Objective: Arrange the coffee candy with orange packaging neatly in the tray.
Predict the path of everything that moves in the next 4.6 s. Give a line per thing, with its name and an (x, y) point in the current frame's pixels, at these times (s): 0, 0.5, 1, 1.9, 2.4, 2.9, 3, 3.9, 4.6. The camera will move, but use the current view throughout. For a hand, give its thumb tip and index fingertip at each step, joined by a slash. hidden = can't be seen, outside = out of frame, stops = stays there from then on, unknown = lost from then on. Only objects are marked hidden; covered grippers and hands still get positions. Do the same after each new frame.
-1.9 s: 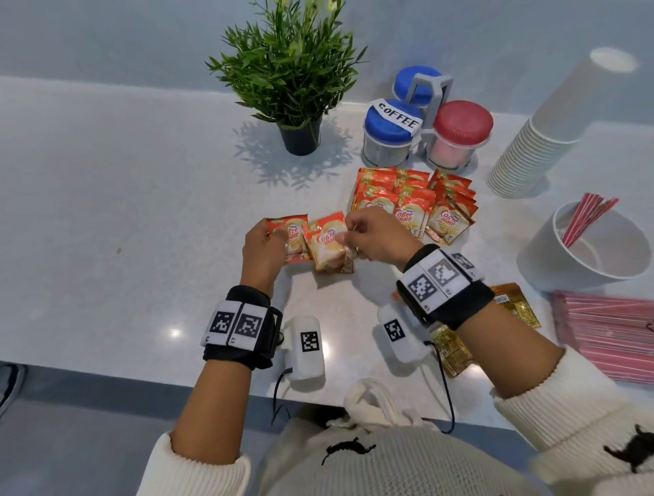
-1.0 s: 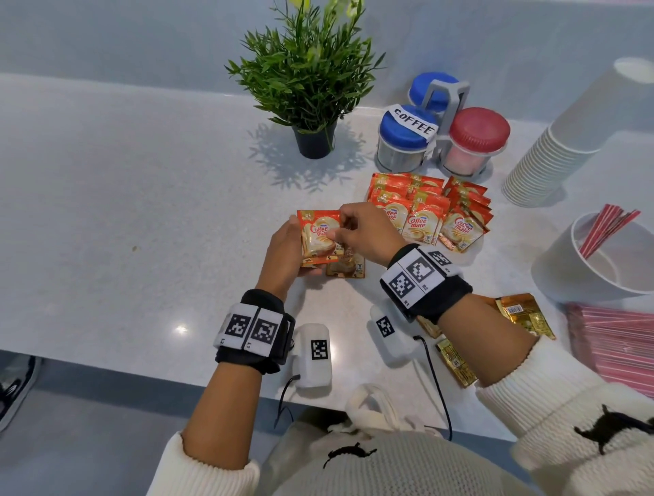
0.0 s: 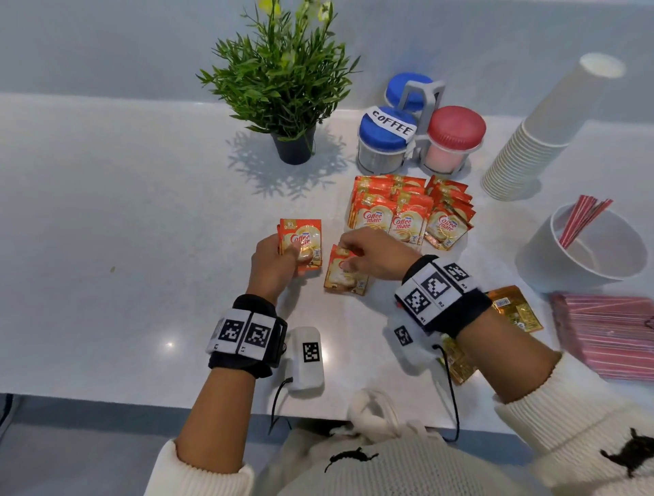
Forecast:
small stack of orange Coffee-mate packets: (299, 246) (384, 240) (458, 201) (440, 223) stops
orange Coffee-mate packet: (301, 242) (385, 240) (458, 200) (440, 223) stops
orange Coffee-mate packet: (346, 271) (390, 242) (465, 199) (444, 222) stops
orange Coffee-mate packet: hidden (422, 307) (422, 307) (422, 307) (422, 307) (422, 307) (422, 307) (443, 267) (451, 271)
orange Coffee-mate packet: (459, 360) (459, 360) (459, 360) (459, 360) (459, 360) (459, 360) (459, 360) (459, 360) (450, 348)
left hand: (299, 240)/(308, 239) (392, 230)/(393, 222) (448, 202)/(441, 184) (434, 239)/(411, 191) (430, 238)/(417, 180) (432, 234)/(416, 179) (435, 235)/(416, 177) (441, 252)/(439, 254) (457, 267)/(458, 257)
right hand: (341, 263)/(344, 260) (392, 230)/(401, 222) (470, 199)/(477, 194) (451, 217)/(445, 210) (441, 239)/(456, 173) (438, 245)/(445, 179) (440, 242)/(450, 173) (456, 258)/(462, 270) (451, 351)/(462, 324)

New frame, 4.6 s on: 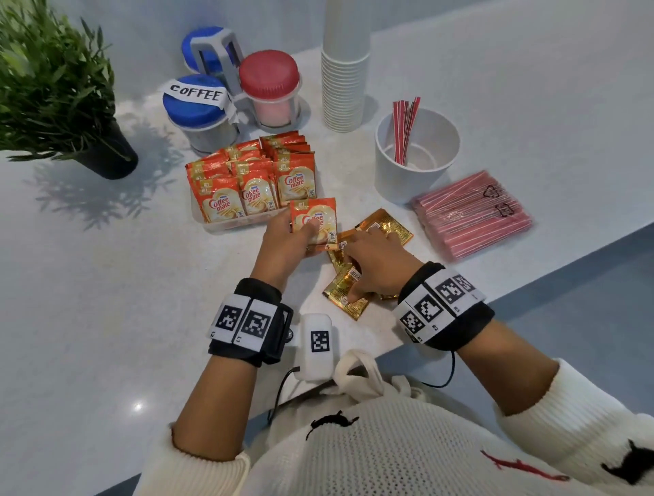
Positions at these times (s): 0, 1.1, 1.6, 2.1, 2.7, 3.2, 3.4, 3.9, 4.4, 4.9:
orange Coffee-mate packet: (315, 222) (287, 198) (277, 197) (282, 190) (295, 162) (294, 181) stops
orange Coffee-mate packet: (347, 291) (315, 211) (304, 210) (300, 180) (296, 162) (295, 182) stops
orange Coffee-mate packet: (340, 254) (340, 254) (340, 254) (340, 254) (340, 254) (340, 254) (340, 254) (340, 254) (351, 254) (353, 250)
orange Coffee-mate packet: (386, 227) (386, 227) (386, 227) (386, 227) hidden hidden hidden hidden (372, 231) (370, 234)
left hand: (316, 217)/(317, 206) (297, 197)/(291, 183) (288, 197)/(276, 177) (274, 181)/(276, 173) (273, 178)/(264, 160) (271, 200)/(253, 169) (269, 199)/(252, 167) (270, 199)/(253, 164) (347, 222)/(340, 204) (344, 249)/(338, 220)
right hand: (345, 295)/(348, 265) (325, 194)/(319, 187) (307, 205)/(307, 153) (310, 180)/(318, 194) (304, 160)/(312, 161) (306, 172)/(304, 170) (309, 179)/(311, 176) (302, 182)/(296, 133) (374, 230)/(371, 218) (374, 233)/(367, 209)

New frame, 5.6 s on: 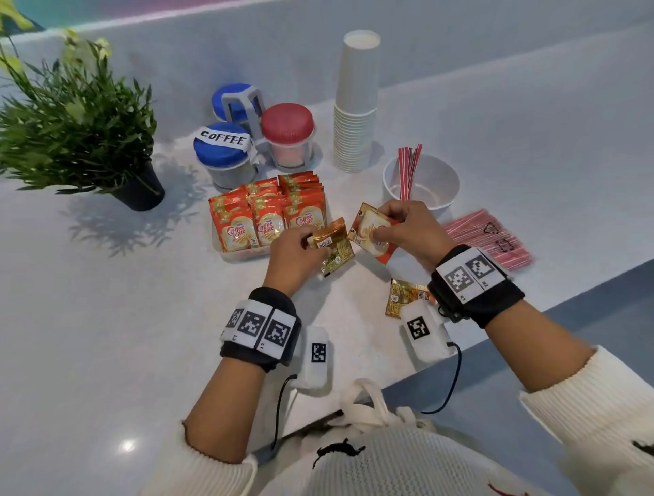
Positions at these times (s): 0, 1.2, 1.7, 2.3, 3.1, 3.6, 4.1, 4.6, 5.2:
orange Coffee-mate packet: (332, 246) (254, 214) (230, 232) (225, 228) (237, 232) (237, 232) hidden hidden hidden
orange Coffee-mate packet: (374, 232) (298, 218) (304, 219) (308, 217) (308, 217) (308, 217) hidden hidden hidden
orange Coffee-mate packet: (408, 298) (408, 298) (408, 298) (408, 298) (411, 300) (332, 238) (274, 224) (232, 197) (227, 223)
left hand: (329, 245)/(329, 231) (252, 215)/(242, 198) (273, 233)/(266, 227) (271, 221)/(264, 212) (369, 247)/(369, 255) (326, 237)/(323, 221) (272, 224)/(269, 219) (231, 215)/(221, 204) (224, 248)/(214, 223)
right hand: (370, 237)/(368, 221) (310, 218)/(299, 218) (314, 212)/(310, 202) (331, 216)/(334, 201) (402, 305)/(409, 289) (357, 227)/(338, 228) (287, 216)/(281, 207) (242, 201)/(242, 199) (230, 228)/(230, 228)

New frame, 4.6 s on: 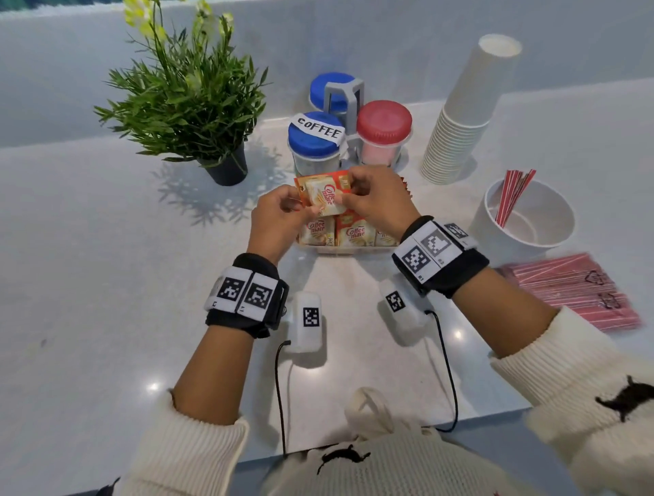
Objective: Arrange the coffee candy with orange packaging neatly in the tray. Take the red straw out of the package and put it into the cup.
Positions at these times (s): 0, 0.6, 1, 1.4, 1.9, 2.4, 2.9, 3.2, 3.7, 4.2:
orange Coffee-mate packet: (326, 193) (311, 217) (313, 221) stops
clear plastic package of red straws: (574, 291) (574, 291) (574, 291) (574, 291) (574, 291) (574, 291) (576, 295) (583, 296) (583, 323) (533, 337)
left hand: (317, 209)/(310, 197) (299, 239)/(292, 212) (322, 227)/(314, 178) (323, 228)/(320, 191) (366, 188)/(357, 154) (573, 260)/(570, 253) (590, 342)/(581, 274) (557, 328)/(576, 278) (549, 314)/(562, 326) (538, 349)/(527, 304)
right hand: (333, 198)/(334, 196) (312, 222)/(311, 221) (333, 218)/(335, 176) (342, 236)/(345, 188) (405, 177)/(418, 146) (625, 244)/(617, 238) (594, 290)/(614, 277) (604, 292)/(608, 284) (637, 290)/(644, 283) (600, 317)/(596, 308)

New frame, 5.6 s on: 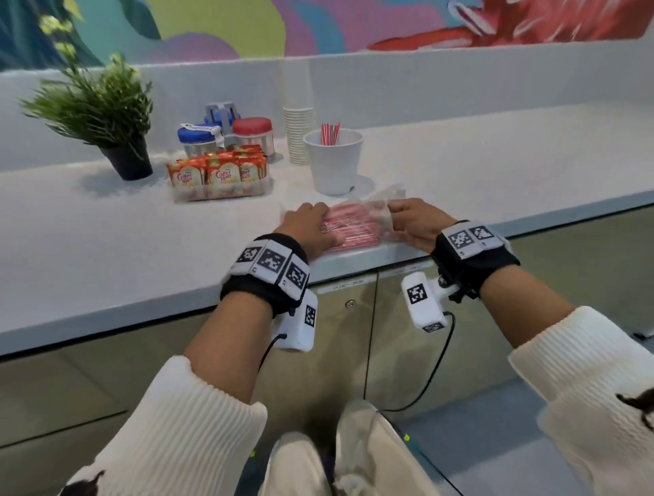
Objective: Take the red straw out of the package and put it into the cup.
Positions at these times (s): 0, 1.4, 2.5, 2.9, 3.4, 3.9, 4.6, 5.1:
clear plastic package of red straws: (349, 225) (340, 217) (329, 216) (326, 218) (324, 222) (326, 222) (325, 223) (317, 229)
bunch of red straws: hidden hidden (373, 165) (371, 155) (369, 137) (391, 142) (385, 161) (358, 79)
left hand: (342, 237)/(328, 218) (342, 209)/(328, 198) (339, 200)/(323, 191) (327, 202)/(316, 203) (323, 205)/(316, 201) (347, 216)/(337, 203) (350, 218)/(340, 204) (311, 112)/(311, 125)
right hand: (382, 222)/(367, 218) (356, 194)/(353, 194) (356, 154)/(362, 164) (360, 139)/(368, 148) (346, 114)/(350, 144) (364, 114)/(384, 135) (364, 138)/(372, 156) (344, 56)/(345, 76)

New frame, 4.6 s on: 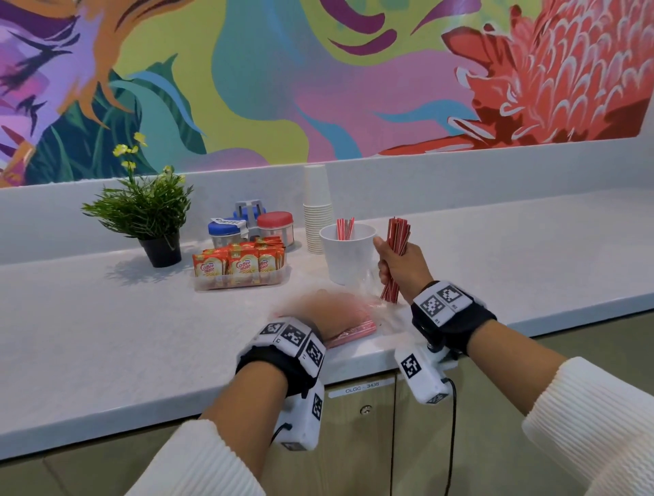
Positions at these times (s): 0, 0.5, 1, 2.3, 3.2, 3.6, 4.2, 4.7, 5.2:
bunch of red straws: (394, 260) (368, 188) (342, 222) (326, 231) (326, 229) (327, 234) stops
left hand: (362, 314)/(353, 297) (326, 213)/(325, 223) (316, 233)/(328, 230) (317, 212)/(324, 208) (322, 216)/(323, 210) (324, 215)/(317, 216) (333, 238)/(334, 245) (353, 343)/(325, 304) (355, 326)/(320, 311)
right hand: (374, 236)/(383, 253) (355, 168)/(356, 184) (337, 211)/(339, 216) (324, 241)/(329, 232) (327, 238)/(327, 237) (332, 239)/(329, 232) (384, 264)/(383, 272) (366, 311)/(357, 312) (355, 301)/(345, 295)

